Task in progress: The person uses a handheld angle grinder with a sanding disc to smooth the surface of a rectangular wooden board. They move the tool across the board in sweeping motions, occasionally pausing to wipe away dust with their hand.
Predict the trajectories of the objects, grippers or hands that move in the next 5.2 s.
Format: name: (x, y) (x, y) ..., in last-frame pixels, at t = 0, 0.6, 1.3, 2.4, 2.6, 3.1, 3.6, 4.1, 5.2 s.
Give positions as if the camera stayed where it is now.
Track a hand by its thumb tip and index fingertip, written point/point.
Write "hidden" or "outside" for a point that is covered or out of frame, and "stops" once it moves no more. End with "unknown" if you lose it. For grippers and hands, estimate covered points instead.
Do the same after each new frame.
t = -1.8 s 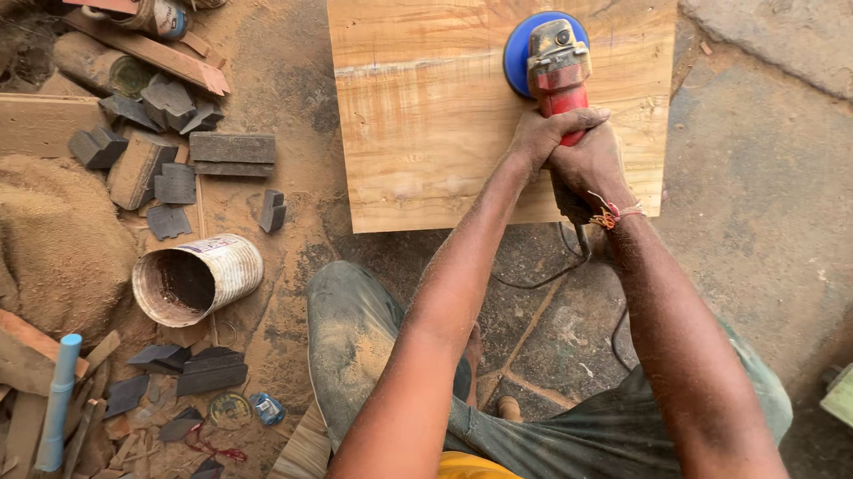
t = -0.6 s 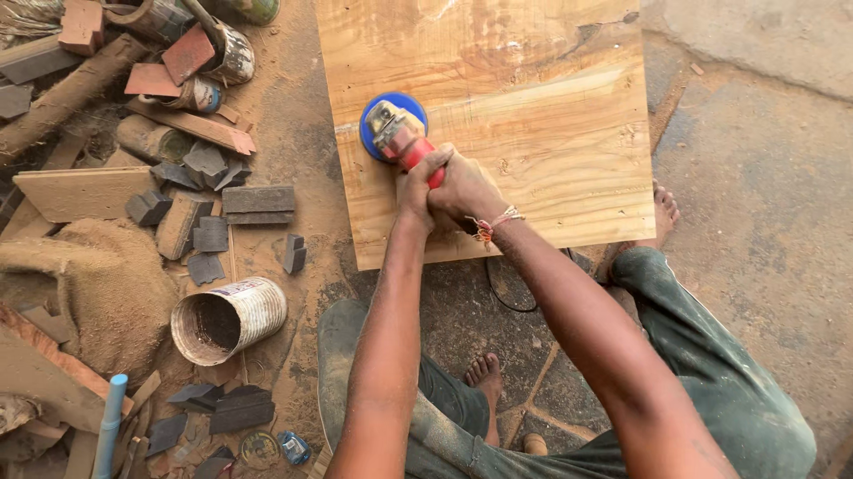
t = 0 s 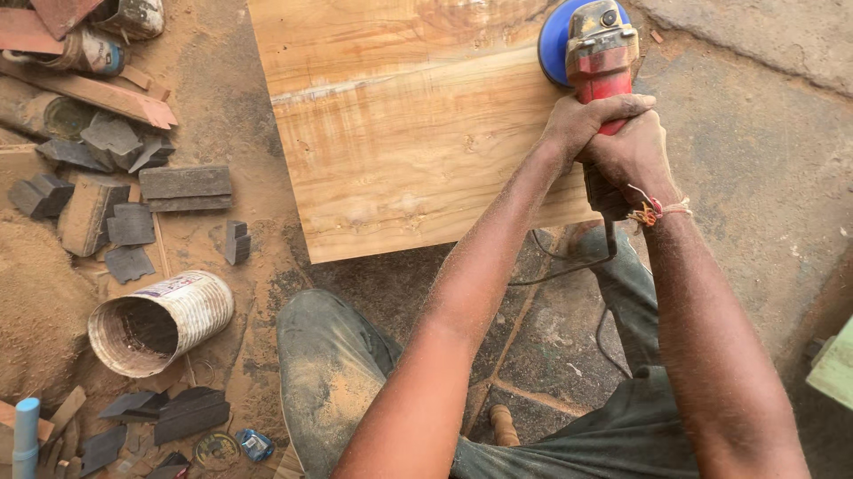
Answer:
red angle grinder with blue sanding disc: (602, 80) (490, 163) (619, 64) (484, 203) (378, 190) (524, 123) (620, 124) (389, 171) (491, 189)
left hand: (641, 104)/(629, 109) (532, 190)/(515, 180) (649, 107)/(628, 109) (511, 240)/(501, 227) (418, 214)/(411, 203) (562, 153)/(552, 151) (641, 170)/(620, 167) (432, 188)/(422, 182) (526, 220)/(511, 210)
right hand: (573, 136)/(597, 132) (493, 217)/(496, 201) (589, 118)/(595, 111) (462, 251)/(476, 252) (390, 242)/(399, 231) (507, 177)/(519, 169) (578, 165)/(591, 161) (405, 219)/(416, 206) (485, 246)/(492, 232)

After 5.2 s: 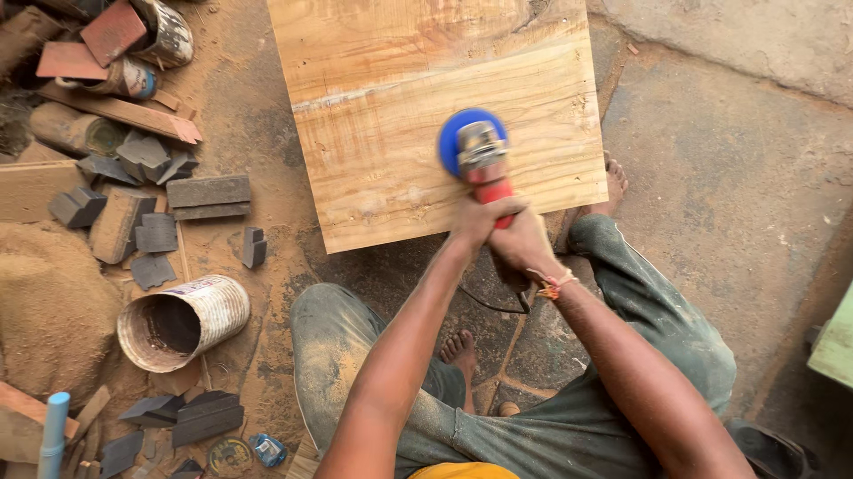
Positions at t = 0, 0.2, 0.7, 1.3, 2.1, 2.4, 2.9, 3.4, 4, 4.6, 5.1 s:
red angle grinder with blue sanding disc: (489, 178) (434, 189) (600, 162) (411, 199) (581, 176) (517, 187) (376, 160) (445, 137) (361, 115) (474, 98) (356, 127)
left hand: (523, 204)/(509, 198) (470, 203)/(461, 201) (618, 197)/(607, 190) (444, 219)/(436, 209) (605, 211)/(595, 200) (544, 221)/(533, 208) (410, 172)/(412, 171) (472, 165)/(469, 158) (393, 131)/(400, 130) (499, 126)/(497, 128) (391, 138)/(395, 142)
right hand: (486, 230)/(492, 219) (441, 232)/(455, 220) (565, 196)/(578, 195) (413, 248)/(430, 235) (552, 213)/(564, 210) (501, 230)/(513, 231) (386, 204)/(397, 198) (431, 184)/(445, 179) (361, 165)/(373, 160) (452, 144)/(463, 142) (368, 175)/(380, 170)

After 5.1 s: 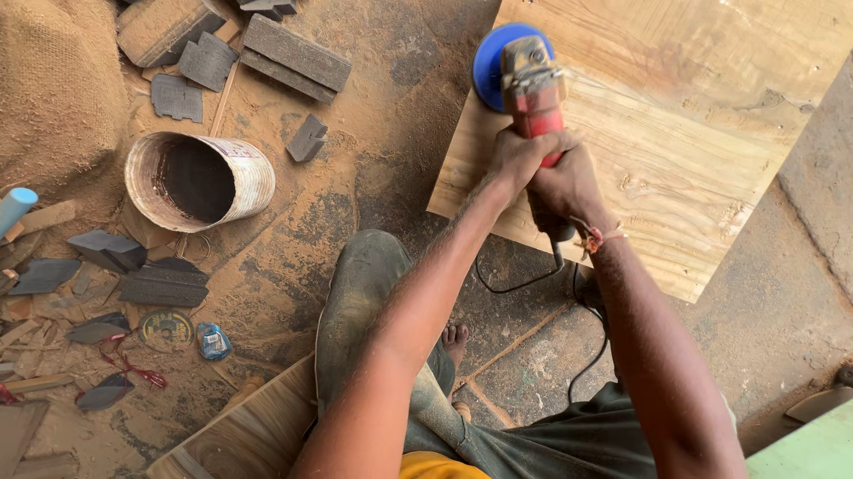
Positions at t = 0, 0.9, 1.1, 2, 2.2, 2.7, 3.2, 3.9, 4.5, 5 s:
red angle grinder with blue sanding disc: (536, 108) (634, 165) (519, 138) (631, 243) (621, 292) (584, 326) (550, 209) (561, 216) (553, 199) (546, 198)
left hand: (569, 143)/(554, 143) (646, 214)/(629, 199) (551, 180)/(543, 167) (642, 289)/(623, 266) (634, 339)/(614, 308) (598, 369)/(585, 335) (567, 254)/(552, 232) (581, 267)/(566, 247) (581, 236)/(562, 222) (584, 219)/(557, 204)
right hand: (519, 163)/(527, 163) (589, 196)/(597, 197) (508, 194)/(514, 185) (575, 293)/(582, 274) (562, 343)/(576, 316) (528, 380)/(550, 348) (504, 272)/(534, 227) (510, 277)/(541, 238) (519, 249)/(544, 213) (518, 230)/(542, 207)

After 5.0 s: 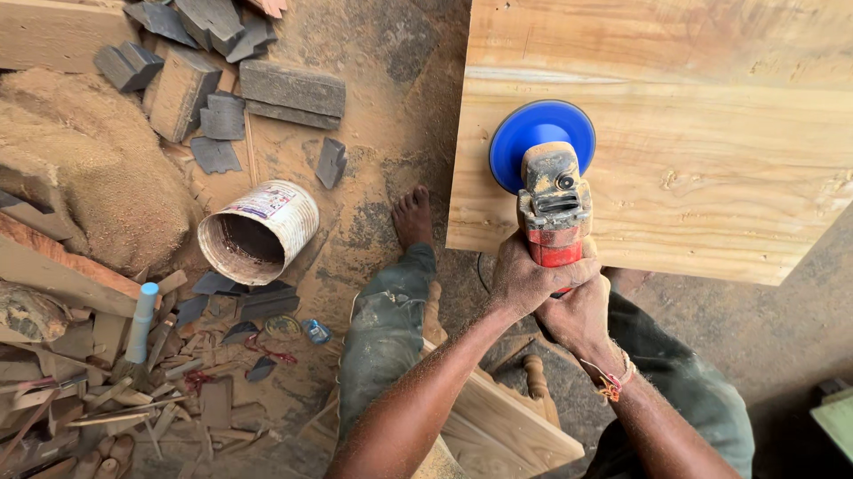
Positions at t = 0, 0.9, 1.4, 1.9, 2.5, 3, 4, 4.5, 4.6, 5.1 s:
red angle grinder with blue sanding disc: (554, 236) (528, 189) (640, 168) (818, 185) (499, 120) (708, 150) (587, 170) (805, 179) (841, 183) (789, 215)
left hand: (593, 265)/(569, 235) (559, 222)/(542, 190) (677, 206)/(654, 186) (832, 242)/(796, 202) (550, 136)/(505, 110) (753, 189)/(719, 173) (635, 197)/(612, 178) (850, 221)/(808, 199) outside/(843, 198) (802, 266)/(770, 233)
right hand: (527, 274)/(552, 241) (496, 237)/(518, 208) (603, 201)/(638, 174) (755, 205)/(771, 203) (502, 166)/(533, 115) (660, 182)/(697, 162) (594, 222)/(613, 174) (758, 207)/(792, 190) (784, 214)/(822, 196) (733, 235)/(737, 234)

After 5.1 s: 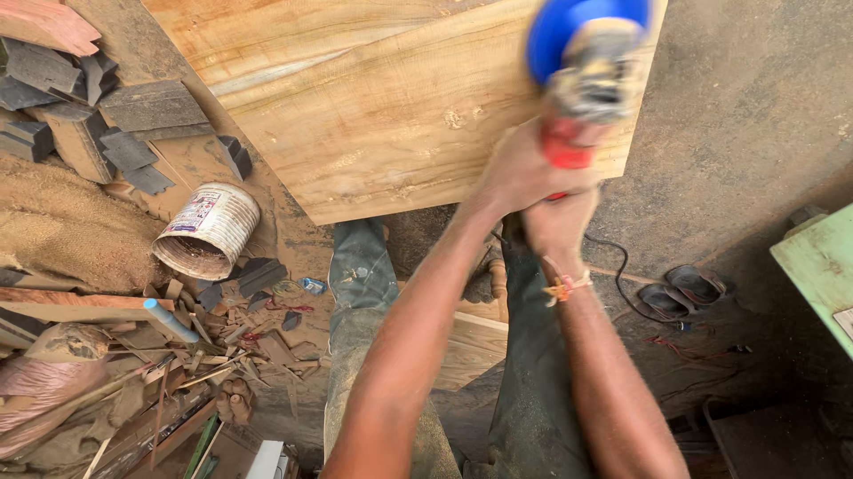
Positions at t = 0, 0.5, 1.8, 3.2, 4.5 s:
red angle grinder with blue sanding disc: (576, 126) (547, 139) (614, 87) (412, 110) (278, 48)
left hand: (590, 179)/(577, 142) (582, 172)/(569, 152) (651, 137)/(634, 106) (430, 165)/(426, 119) (310, 92)/(318, 58)
right hand: (518, 168)/(532, 160) (518, 177)/(551, 149) (563, 135)/(602, 109) (365, 181)/(384, 152) (269, 111)/(291, 75)

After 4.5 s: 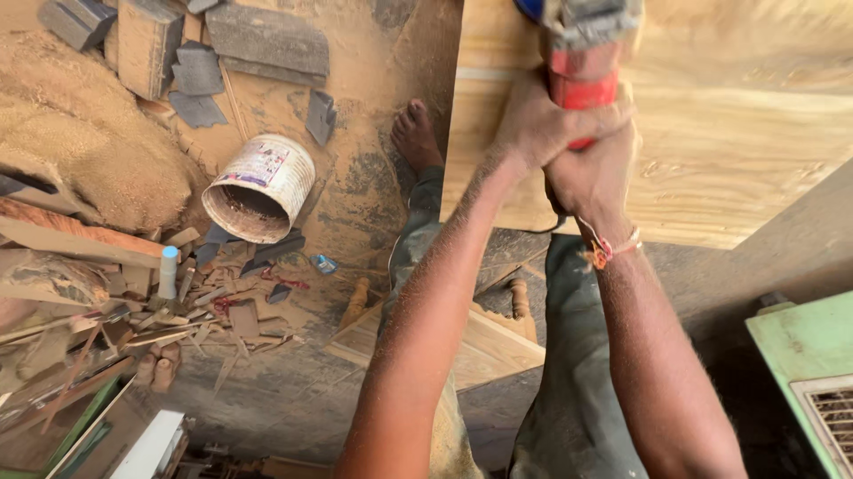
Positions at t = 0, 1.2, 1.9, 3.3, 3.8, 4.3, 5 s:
red angle grinder with blue sanding disc: (584, 64) (558, 34) outside outside outside outside outside
left hand: (615, 121)/(604, 84) (636, 62)/(604, 55) outside/(836, 109) outside/(826, 75) outside outside outside
right hand: (537, 118)/(574, 91) (550, 93)/(576, 70) (759, 144)/(782, 137) (750, 109)/(765, 104) (578, 11)/(609, 4) (837, 18)/outside outside

